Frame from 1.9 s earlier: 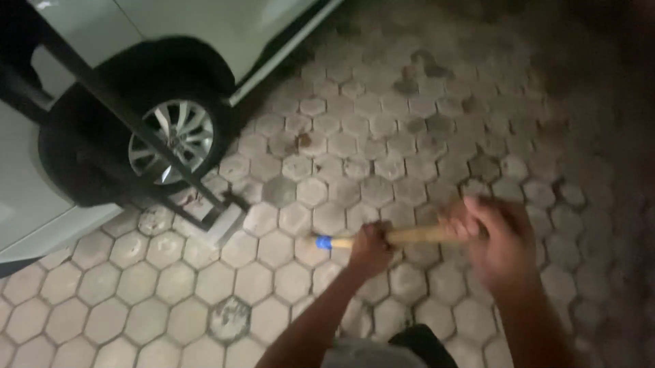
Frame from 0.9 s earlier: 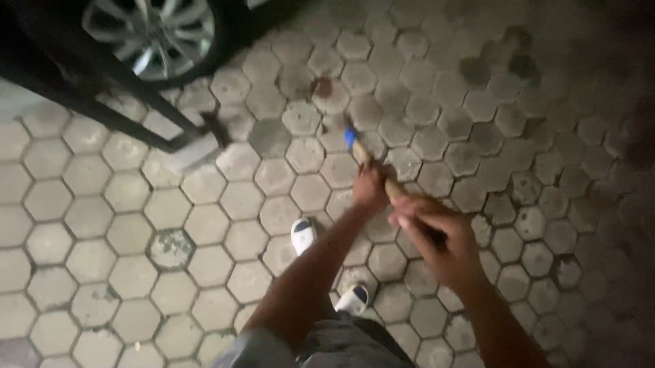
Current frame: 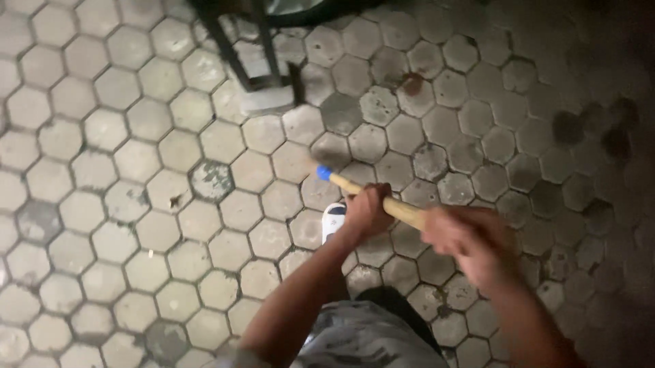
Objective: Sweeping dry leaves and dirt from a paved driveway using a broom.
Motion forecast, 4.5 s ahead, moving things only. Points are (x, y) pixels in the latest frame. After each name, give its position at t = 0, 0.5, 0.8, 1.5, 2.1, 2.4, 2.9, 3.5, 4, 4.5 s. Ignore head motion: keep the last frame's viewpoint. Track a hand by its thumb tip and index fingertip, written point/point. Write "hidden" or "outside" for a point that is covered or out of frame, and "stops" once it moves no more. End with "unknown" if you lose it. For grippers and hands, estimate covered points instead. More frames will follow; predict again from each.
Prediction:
wooden-handled broom with blue collar: (389, 205) (239, 331) outside outside outside outside outside outside outside outside
left hand: (394, 210)/(388, 200) (260, 307)/(262, 294) (218, 337)/(219, 320) outside outside outside outside (2, 83)/outside outside outside
right hand: (455, 219)/(433, 226) outside outside outside outside outside outside outside outside outside

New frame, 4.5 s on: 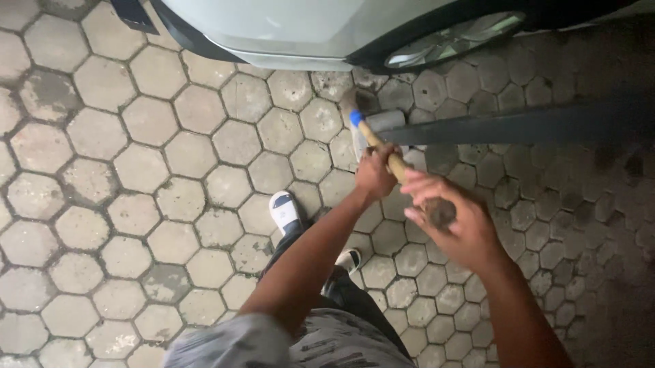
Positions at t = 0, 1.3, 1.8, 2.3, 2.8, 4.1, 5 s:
wooden-handled broom with blue collar: (393, 162) (403, 361) outside outside outside outside outside
left hand: (402, 168)/(395, 150) (398, 323)/(386, 304) outside outside outside outside outside
right hand: (407, 215)/(418, 206) outside outside outside outside outside outside

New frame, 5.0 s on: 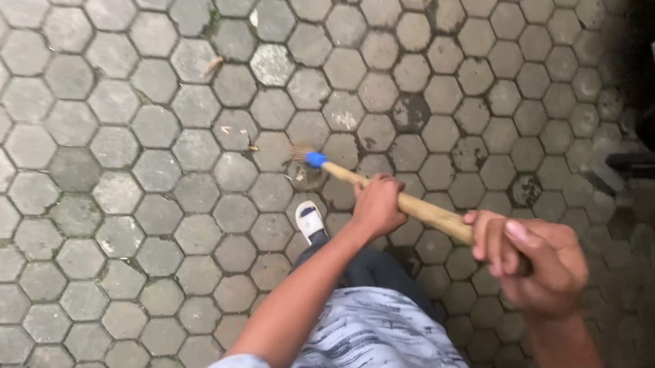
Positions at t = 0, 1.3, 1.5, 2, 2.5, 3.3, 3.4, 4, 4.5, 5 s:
wooden-handled broom with blue collar: (401, 201) (288, 226) (303, 248) (199, 255) (111, 189) (22, 15) outside outside outside outside
left hand: (399, 211)/(400, 196) (296, 228)/(296, 213) (314, 243)/(317, 225) (230, 254)/(238, 235) (174, 208)/(183, 194) (103, 52)/(111, 42) (92, 48)/(103, 31) outside outside outside
right hand: (518, 228)/(517, 277) (368, 258)/(376, 290) (378, 319)/(379, 354) (162, 335)/(171, 345) (9, 205)/(16, 242) outside outside outside outside outside

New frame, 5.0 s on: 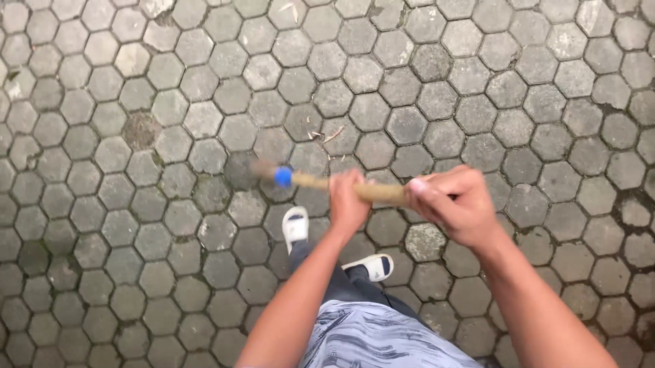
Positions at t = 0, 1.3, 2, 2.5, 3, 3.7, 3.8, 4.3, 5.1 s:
wooden-handled broom with blue collar: (356, 190) (301, 144) (215, 158) (181, 19) outside (124, 10) outside (107, 14) outside
left hand: (373, 183)/(361, 187) (300, 168)/(311, 165) (232, 177)/(246, 177) (219, 72)/(227, 68) (179, 5)/(193, 0) (143, 53)/(155, 54) (125, 42)/(136, 45) (107, 47)/(129, 52) outside
right hand: (416, 182)/(439, 215) (330, 184)/(317, 212) (172, 163)/(162, 190) outside outside outside outside outside/(16, 1) outside

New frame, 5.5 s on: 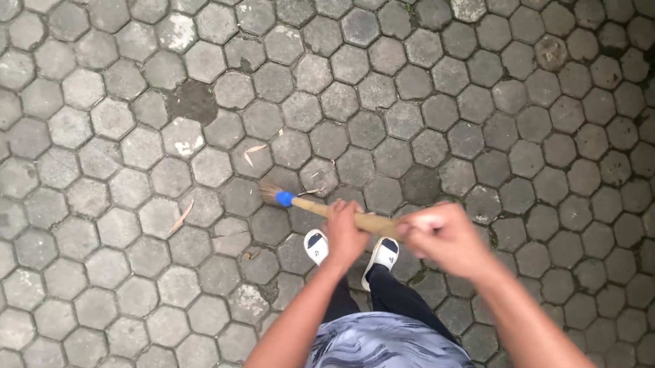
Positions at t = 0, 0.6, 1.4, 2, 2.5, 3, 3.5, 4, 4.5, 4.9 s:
wooden-handled broom with blue collar: (354, 219) (350, 229) (273, 196) (228, 119) outside outside (110, 81) (167, 199) (54, 287) (115, 247)
left hand: (371, 220)/(361, 215) (366, 238)/(362, 223) (293, 195)/(288, 182) (265, 126)/(258, 120) outside (243, 14)/(235, 5) (163, 95)/(153, 98) (188, 173)/(187, 186) (82, 248)/(74, 263) (129, 222)/(122, 234)
right hand: (404, 231)/(417, 243) (379, 241)/(412, 260) (289, 199)/(316, 208) (233, 132)/(260, 121) outside outside outside (76, 206)/(86, 175) outside (35, 271)/(16, 242)

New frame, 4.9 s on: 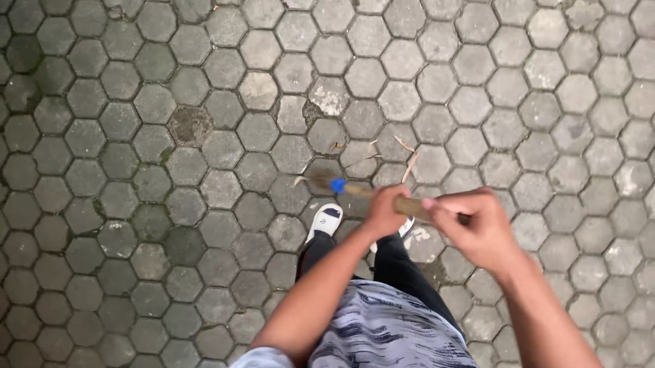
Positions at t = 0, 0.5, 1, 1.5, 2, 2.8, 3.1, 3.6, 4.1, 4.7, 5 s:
wooden-handled broom with blue collar: (395, 203) (461, 195) (542, 168) (455, 229) (485, 228) (520, 238) (627, 110) (618, 98) outside outside outside
left hand: (405, 210)/(407, 199) (453, 203)/(450, 181) (539, 174)/(532, 166) (462, 226)/(454, 216) (478, 220)/(473, 209) (503, 227)/(500, 222) (603, 120)/(601, 107) (590, 112)/(581, 107) outside outside outside
right hand: (429, 203)/(449, 230) (554, 186)/(535, 191) (618, 193)/(611, 205) (499, 232)/(509, 241) (573, 220)/(574, 239) (603, 216)/(624, 237) outside outside outside outside outside

